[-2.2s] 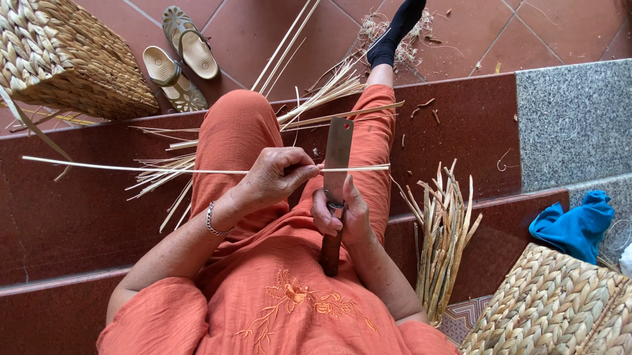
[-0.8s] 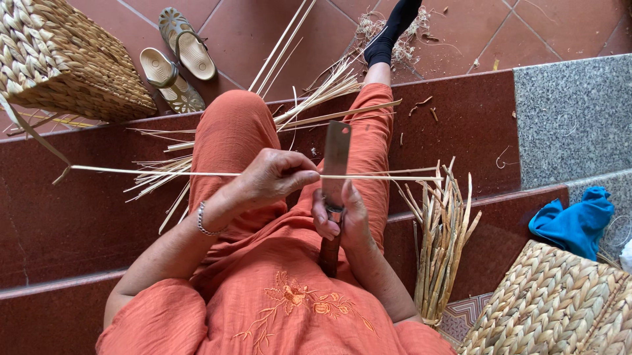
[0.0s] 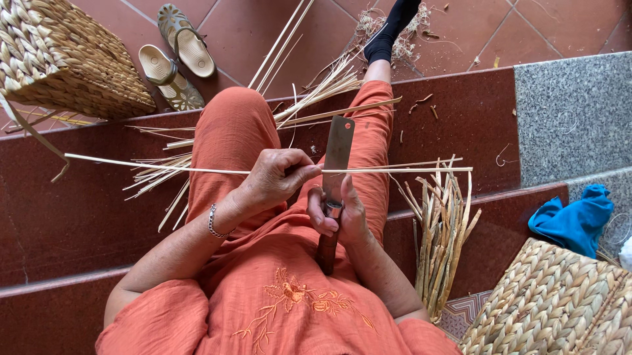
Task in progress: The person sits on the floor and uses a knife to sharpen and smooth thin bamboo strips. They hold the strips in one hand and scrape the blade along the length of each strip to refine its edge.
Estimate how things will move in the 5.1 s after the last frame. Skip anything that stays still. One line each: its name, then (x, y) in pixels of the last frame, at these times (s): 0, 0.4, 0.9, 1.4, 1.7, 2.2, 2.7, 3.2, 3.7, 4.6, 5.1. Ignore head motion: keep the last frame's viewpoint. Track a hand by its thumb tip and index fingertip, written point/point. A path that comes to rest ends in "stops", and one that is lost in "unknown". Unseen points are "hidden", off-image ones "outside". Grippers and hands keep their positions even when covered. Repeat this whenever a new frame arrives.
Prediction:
cleaver knife with wooden handle: (334, 191) (337, 189) (339, 190) (329, 183) (327, 186) (325, 188) (292, 193) (269, 217) (263, 233) (268, 226) (321, 201)
thin bamboo strip: (267, 172) (276, 170) (261, 171) (260, 176) (265, 175) (262, 173) (270, 170) (277, 223) (276, 243) (277, 243) (297, 212)
left hand: (318, 169)/(312, 166) (314, 172)/(313, 168) (306, 164)/(301, 163) (310, 162)/(307, 165) (308, 161)/(305, 162) (298, 166)/(295, 167) (270, 178)/(269, 172) (258, 204)/(256, 197) (262, 208)/(258, 201) (272, 209)/(264, 196) (278, 188)/(273, 182)
right hand: (356, 175)/(316, 208) (359, 172)/(319, 172) (362, 172)/(331, 207) (351, 167)/(331, 215) (350, 168)/(326, 213) (344, 173)/(300, 162) (306, 183)/(279, 175) (291, 230)/(263, 206) (290, 246)/(263, 219) (298, 231)/(270, 211) (347, 188)/(310, 190)

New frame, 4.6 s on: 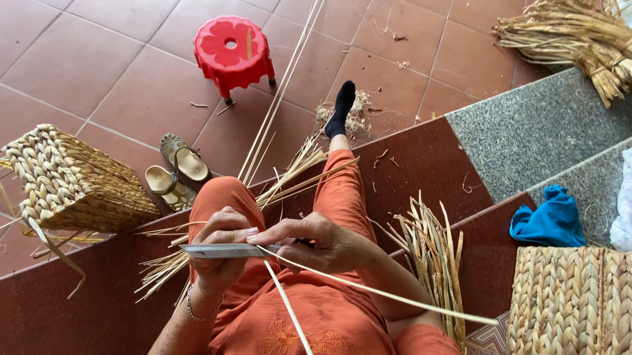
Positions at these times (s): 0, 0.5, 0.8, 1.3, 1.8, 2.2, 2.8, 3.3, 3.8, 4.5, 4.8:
cleaver knife with wooden handle: (259, 250) (297, 227) (318, 202) (326, 180) (337, 177) (337, 188) (347, 192) (345, 194) (326, 203) (306, 210) (302, 204)
thin bamboo strip: (269, 266) (282, 243) (295, 231) (302, 220) (298, 218) (305, 206) (338, 205) (311, 213) (307, 217) (308, 226) (299, 223)
left hand: (262, 243)/(254, 232) (265, 230)/(260, 226) (270, 218)/(266, 212) (279, 203)/(280, 201) (281, 198)/(282, 196) (287, 179)/(284, 175) (313, 180)/(315, 180) (303, 190)/(302, 191) (298, 188)/(288, 196) (296, 192)/(282, 202) (288, 195)/(276, 203)
right hand: (282, 250)/(259, 239) (313, 212)/(288, 222) (332, 182)/(297, 191) (339, 160)/(312, 168) (346, 153)/(328, 157) (351, 167)/(315, 160) (357, 175)/(337, 184) (346, 167)/(338, 175) (330, 175)/(308, 181) (303, 181)/(293, 201) (292, 175)/(274, 185)

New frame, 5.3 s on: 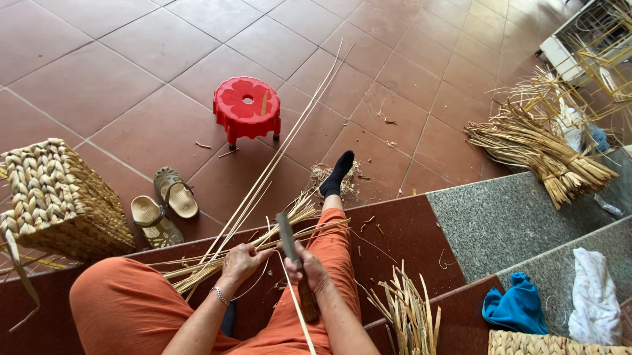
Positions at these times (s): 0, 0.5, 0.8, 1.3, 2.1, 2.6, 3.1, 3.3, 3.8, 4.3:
thin bamboo strip: (289, 281) (284, 281) (282, 279) (289, 271) (279, 246) (333, 246) (288, 206) (257, 200) (250, 224) (250, 224)
left hand: (281, 247)/(259, 257) (277, 250)/(270, 254) (274, 249)/(277, 247) (272, 247)/(272, 250) (263, 257)/(263, 260) (263, 257)/(266, 260) (212, 236)/(215, 241) (178, 264)/(170, 261) (174, 269)/(156, 256) (221, 256)/(226, 253)
right hand: (294, 231)/(276, 243) (282, 237)/(267, 246) (280, 237)/(269, 247) (286, 226)/(278, 249) (278, 238)/(267, 247) (280, 243)/(261, 248) (299, 239)/(280, 244) (307, 234)/(290, 239) (314, 231)/(296, 234) (312, 231)/(296, 237)

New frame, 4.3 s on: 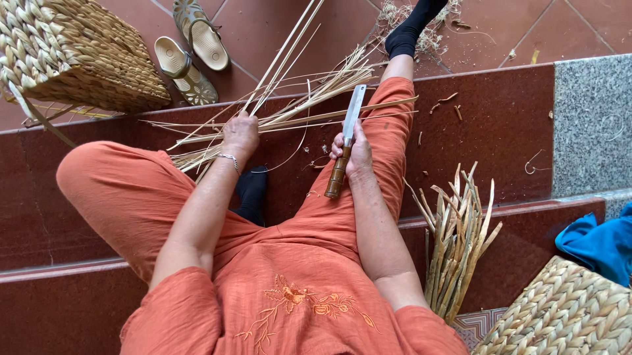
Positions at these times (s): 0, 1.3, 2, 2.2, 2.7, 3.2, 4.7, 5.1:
cleaver knife with wooden handle: (347, 141) (298, 177) (338, 173) (356, 172) (411, 173) (474, 190) (337, 187) (337, 188)
thin bamboo strip: hidden (425, 73) (430, 124) (425, 132) (388, 157) (343, 161) (430, 132) (423, 135)
left hand: (249, 124)/(254, 120) (255, 166)/(261, 156) (249, 188)/(253, 183) (236, 193)/(241, 188) (208, 197)/(212, 188) (180, 192)/(183, 183) (271, 191)/(273, 185) (262, 198)/(265, 192)
right hand: (361, 107)/(339, 112) (301, 175)/(292, 139) (342, 172)/(337, 158) (360, 168)/(355, 156) (412, 171)/(409, 155) (483, 185)/(480, 166) (340, 181)/(337, 168) (344, 182)/(342, 169)

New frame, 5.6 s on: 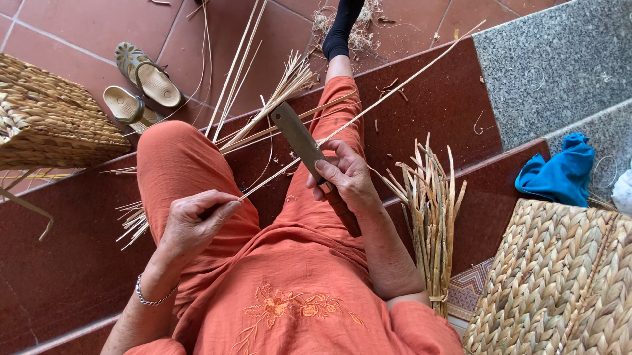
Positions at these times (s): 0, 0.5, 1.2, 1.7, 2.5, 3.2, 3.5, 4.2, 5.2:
cleaver knife with wooden handle: (315, 170) (343, 152) (312, 171) (352, 152) (297, 187) (304, 187) (302, 184) (357, 154) (374, 158)
thin bamboo strip: (360, 115) (341, 134) (259, 188) (228, 210) (216, 204) (236, 196) (239, 201) (216, 212) outside
left hand: (235, 208)/(236, 201) (224, 211)/(227, 199) (254, 198)/(257, 190) (224, 219)/(230, 211) (239, 193)/(236, 186) (250, 192)/(251, 184) (253, 197)/(255, 190) (219, 218)/(223, 209) (30, 151)/(28, 145)
right hand: (320, 161)/(316, 150) (347, 143)/(342, 131) (316, 162)/(310, 149) (354, 143)/(350, 129) (299, 189)/(294, 151) (302, 174)/(295, 156) (302, 175)/(296, 163) (357, 144)/(355, 131) (380, 142)/(371, 127)

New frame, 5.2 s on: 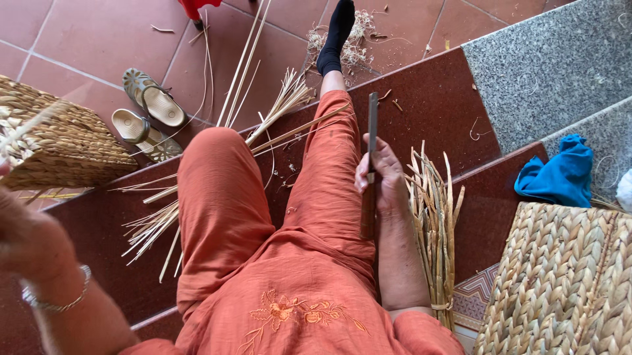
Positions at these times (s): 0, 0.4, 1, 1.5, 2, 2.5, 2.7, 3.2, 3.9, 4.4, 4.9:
cleaver knife with wooden handle: (370, 166) (307, 183) (352, 163) (291, 206) (304, 195) (318, 188) (318, 187) (336, 173) (305, 191) (353, 166) (352, 171)
thin bamboo strip: (15, 136) (233, 157) (336, 142) (353, 137) (358, 138) (354, 148) (350, 150) (342, 156) (267, 207) (245, 224) (237, 221)
left hand: (49, 169)/(48, 164) (216, 158)/(222, 154) (248, 183)/(249, 176) (269, 198)/(274, 190) (267, 210)/(274, 206) (247, 226)/(254, 221) (238, 232)/(246, 225) (233, 232)/(241, 224) (261, 219)/(262, 217) (240, 235)/(244, 231) (248, 214)/(254, 214)
right hand: (375, 151)/(366, 136) (310, 173)/(297, 148) (355, 156)/(344, 134) (292, 201)/(282, 180) (309, 191)/(303, 180) (322, 183)/(317, 174) (324, 181)/(319, 173) (339, 167)/(338, 159) (311, 187)/(307, 175) (356, 161)/(354, 157) (361, 161)/(347, 143)

